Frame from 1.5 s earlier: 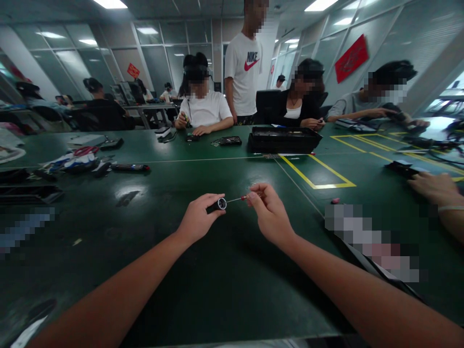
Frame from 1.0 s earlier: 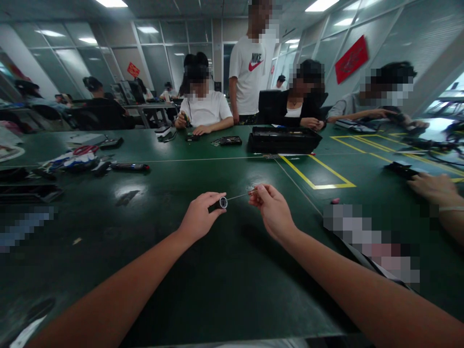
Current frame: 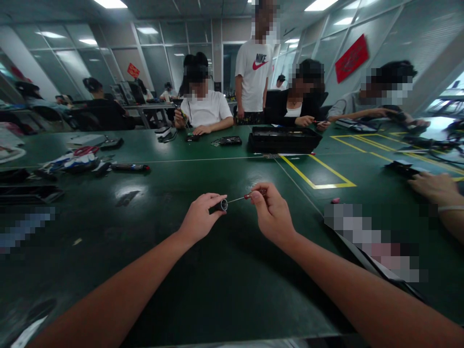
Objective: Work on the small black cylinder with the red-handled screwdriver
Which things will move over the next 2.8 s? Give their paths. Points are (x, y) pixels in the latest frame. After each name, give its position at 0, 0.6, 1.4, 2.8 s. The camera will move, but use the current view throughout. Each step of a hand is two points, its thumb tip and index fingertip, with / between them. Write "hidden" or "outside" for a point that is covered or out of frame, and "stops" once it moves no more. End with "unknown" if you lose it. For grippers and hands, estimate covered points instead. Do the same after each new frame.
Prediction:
small black cylinder: (220, 206) (218, 206) (217, 204) (243, 220)
small round insert: (225, 205) (224, 205) (235, 215) hidden
left hand: (222, 211)/(227, 196) (222, 212)/(227, 196) (223, 210)/(224, 194) (248, 228)/(247, 223)

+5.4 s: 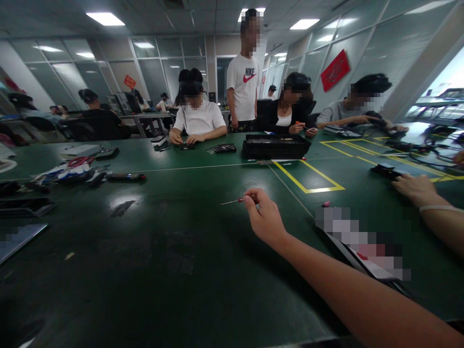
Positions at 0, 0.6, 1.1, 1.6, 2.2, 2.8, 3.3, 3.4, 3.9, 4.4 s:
red-handled screwdriver: (241, 200) (240, 199) (238, 198) (248, 200) (241, 203) (241, 207) (239, 209) (239, 208) (239, 210) (243, 201)
small black cylinder: hidden hidden (160, 204) (220, 208) (217, 211) (219, 214) (218, 212) stops
right hand: (246, 197)/(243, 197) (243, 198)/(242, 196) (242, 201)/(239, 195) (248, 196)/(252, 200) (247, 202)/(245, 195) (245, 207)/(240, 201) (246, 206)/(238, 202) (245, 208)/(237, 203) (244, 208)/(239, 204) (250, 195)/(246, 195)

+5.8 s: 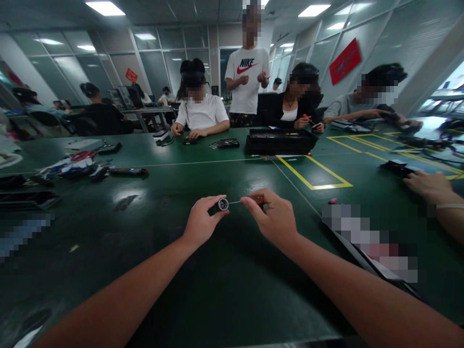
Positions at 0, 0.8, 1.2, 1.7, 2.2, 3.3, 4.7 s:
right hand: (244, 200)/(248, 203) (248, 199)/(243, 201) (260, 187)/(254, 190) (258, 189)/(252, 191) (249, 197)/(247, 195) (246, 198)/(243, 199) (251, 195)/(247, 191)

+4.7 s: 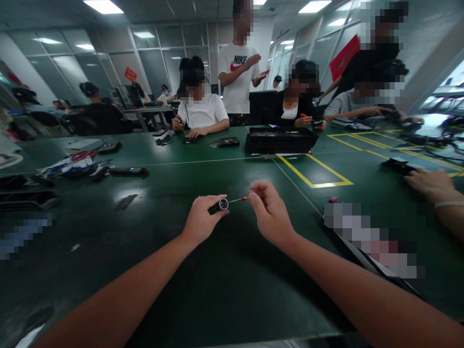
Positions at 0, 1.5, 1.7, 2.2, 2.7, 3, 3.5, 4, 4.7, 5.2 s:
red-handled screwdriver: (245, 198) (245, 196) (246, 196) (248, 195) (247, 200) (245, 199) (245, 199) (252, 193) stops
small round insert: (223, 204) (222, 203) (223, 204) (225, 205) (225, 205) (223, 204) (224, 204) (223, 204) (226, 205) (244, 227)
right hand: (251, 193)/(247, 190) (250, 193)/(247, 193) (249, 192)/(247, 193) (252, 186)/(251, 191) (248, 189)/(260, 210) (245, 194)/(249, 203) (250, 193)/(247, 191) (259, 183)/(255, 188) stops

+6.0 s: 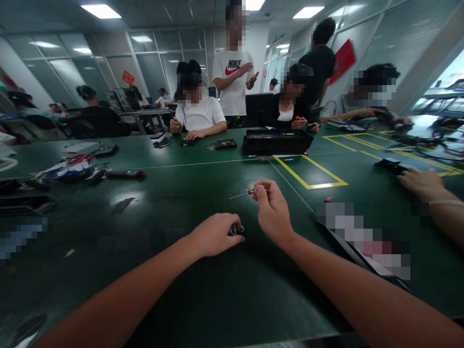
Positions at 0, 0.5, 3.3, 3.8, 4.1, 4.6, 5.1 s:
red-handled screwdriver: (250, 192) (248, 195) (243, 198) (244, 196) (243, 194) (240, 210) (240, 203)
small black cylinder: hidden hidden hidden (52, 214) (160, 199) (207, 210) (207, 209)
right hand: (259, 186)/(254, 188) (255, 188)/(250, 190) (249, 190)/(244, 193) (248, 191)/(245, 192) (243, 195)/(241, 190) (237, 200)/(240, 206) (247, 198)/(243, 194)

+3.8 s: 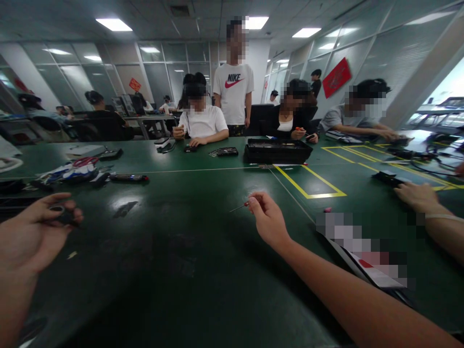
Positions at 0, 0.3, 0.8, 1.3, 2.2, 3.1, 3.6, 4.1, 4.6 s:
red-handled screwdriver: (246, 204) (245, 202) (242, 217) (243, 210) (236, 214) stops
small black cylinder: (64, 215) (166, 204) (209, 216) (210, 215) (211, 217) stops
left hand: (83, 211)/(85, 197) (170, 204)/(172, 190) (212, 220)/(217, 210) (212, 221)/(217, 207) (215, 222)/(219, 207) stops
right hand: (250, 199)/(247, 200) (246, 202)/(244, 198) (240, 207)/(242, 214) (250, 205)/(246, 201) (240, 210)/(247, 220) (240, 211)/(234, 207) stops

